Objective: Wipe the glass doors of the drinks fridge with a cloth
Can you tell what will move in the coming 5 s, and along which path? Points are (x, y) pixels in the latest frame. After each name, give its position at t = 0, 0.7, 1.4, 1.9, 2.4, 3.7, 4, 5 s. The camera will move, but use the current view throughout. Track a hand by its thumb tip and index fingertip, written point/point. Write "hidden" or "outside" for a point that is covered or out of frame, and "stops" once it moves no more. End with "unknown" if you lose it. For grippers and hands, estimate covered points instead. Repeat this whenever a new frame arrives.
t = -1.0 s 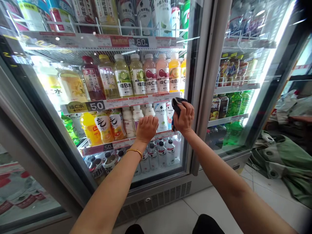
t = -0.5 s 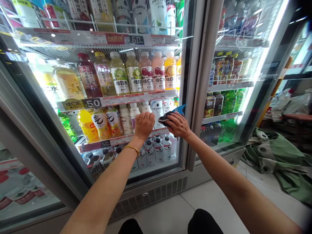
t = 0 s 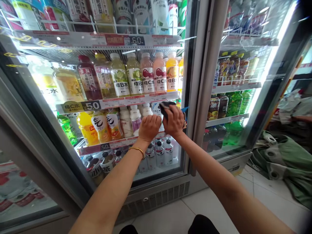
dark grey cloth: (169, 110) (169, 110) (153, 106) (170, 109) (156, 128) (126, 122) (151, 120) (126, 110)
left hand: (159, 120)/(158, 121) (159, 121)/(159, 121) (138, 123)/(138, 123) (138, 124)/(139, 125) (139, 125)/(138, 125) (116, 128)/(116, 128) (116, 128)/(116, 129) (99, 133)/(101, 133)
right hand: (165, 117)/(165, 109) (165, 117)/(165, 108) (149, 116)/(150, 106) (165, 117)/(166, 108) (153, 137)/(148, 131) (125, 131)/(121, 123) (148, 128)/(145, 121) (123, 119)/(123, 109)

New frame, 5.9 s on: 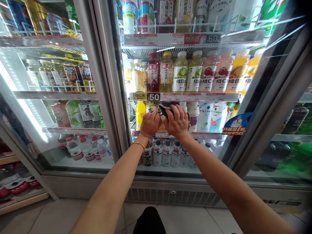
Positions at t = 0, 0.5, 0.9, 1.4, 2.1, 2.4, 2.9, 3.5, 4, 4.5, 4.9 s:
dark grey cloth: (171, 110) (188, 102) (174, 121) (173, 104) (169, 102) (157, 124) (153, 109) (166, 107) (161, 125) (149, 113) (156, 109)
left hand: (160, 118)/(159, 118) (160, 118)/(158, 119) (160, 119)/(158, 119) (160, 118)/(158, 120) (142, 117)/(141, 119) (142, 118)/(141, 119) (142, 118)/(142, 120) (141, 119)/(142, 120) (142, 119)/(142, 120) (142, 119)/(141, 121) (129, 122)/(128, 124)
right hand: (166, 119)/(165, 110) (183, 112)/(184, 103) (169, 132)/(165, 124) (168, 113)/(170, 104) (164, 110)/(166, 100) (155, 133)/(150, 126) (151, 118)/(150, 108) (162, 116)/(163, 108) (160, 134)/(154, 129) (147, 124)/(144, 115) (154, 118)/(153, 108)

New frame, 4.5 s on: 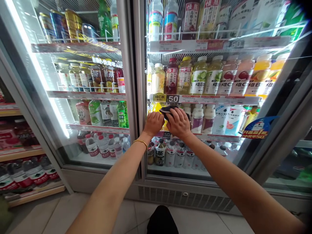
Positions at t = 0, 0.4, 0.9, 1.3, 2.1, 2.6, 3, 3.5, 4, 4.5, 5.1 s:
dark grey cloth: (171, 112) (178, 108) (160, 123) (160, 107) (159, 110) (177, 113) (157, 128) (164, 115) (173, 132) (159, 127) (173, 124)
left hand: (163, 118)/(161, 120) (151, 121)/(149, 122) (151, 123)/(148, 124) (151, 123)/(148, 125) (151, 123)/(148, 124) (152, 126)/(149, 127) (154, 135)/(149, 136) (155, 132)/(151, 135) (154, 132)/(151, 136) (155, 132)/(151, 135) (162, 135)/(159, 138)
right hand: (168, 123)/(166, 114) (176, 117)/(175, 108) (160, 132)/(155, 125) (158, 115)/(157, 105) (157, 119)/(155, 110) (174, 122)/(173, 113) (157, 137)/(152, 129) (162, 124)/(161, 115) (171, 141)/(166, 135) (157, 137)/(154, 130) (171, 132)/(169, 124)

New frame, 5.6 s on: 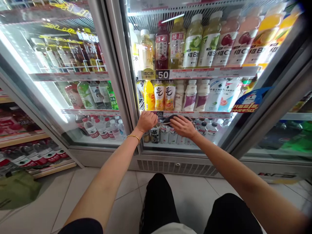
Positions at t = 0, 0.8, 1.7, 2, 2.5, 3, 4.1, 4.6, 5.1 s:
dark grey cloth: (175, 120) (188, 122) (200, 110) (187, 115) (209, 102) (202, 119) (205, 107) (206, 121) (197, 115)
left hand: (158, 117)/(155, 118) (167, 115)/(166, 115) (170, 114)/(170, 113) (177, 118)/(176, 118) (178, 120)/(178, 120) (179, 120)/(178, 120) (188, 118)/(187, 118) (188, 119)/(186, 119) (189, 120)/(186, 120)
right hand: (173, 127)/(168, 124) (187, 129)/(181, 126) (195, 119)/(194, 112) (182, 123)/(180, 116) (203, 111)/(205, 103) (199, 127)/(196, 122) (200, 115)/(203, 108) (202, 128)/(200, 123) (193, 125)/(192, 119)

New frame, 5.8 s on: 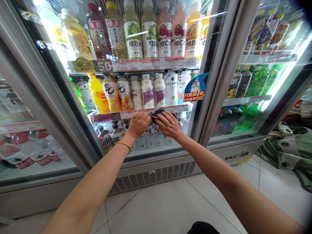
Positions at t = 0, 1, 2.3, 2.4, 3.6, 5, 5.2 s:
dark grey cloth: (159, 116) (188, 104) (191, 107) (191, 102) (162, 113) (139, 110) (144, 119)
left hand: (150, 119)/(149, 120) (166, 113)/(164, 115) (169, 115)/(167, 117) (166, 113)/(164, 115) (149, 115)/(149, 115) (130, 119)/(129, 119) (129, 119)/(128, 120)
right hand: (160, 125)/(155, 119) (185, 113)/(184, 106) (188, 115)/(185, 110) (190, 110)/(188, 103) (162, 122)/(157, 117) (137, 121)/(133, 113) (144, 130)/(139, 125)

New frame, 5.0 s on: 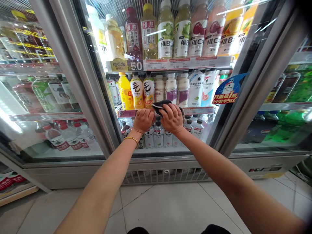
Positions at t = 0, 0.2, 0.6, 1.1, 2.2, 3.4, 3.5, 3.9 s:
dark grey cloth: (164, 108) (168, 117) (165, 99) (167, 114) (139, 104) (127, 117) (119, 117) (132, 105)
left hand: (154, 115)/(152, 116) (154, 116)/(152, 117) (147, 116)/(146, 116) (140, 116)/(139, 117) (136, 117)/(135, 117) (134, 118)/(130, 112) (127, 118)/(122, 113) (141, 108)/(135, 103)
right hand: (162, 118)/(159, 110) (167, 128)/(162, 123) (163, 109)/(161, 101) (165, 122)/(160, 117) (138, 114)/(133, 106) (152, 114)/(153, 111) (154, 113)/(157, 112) (155, 111)/(157, 112)

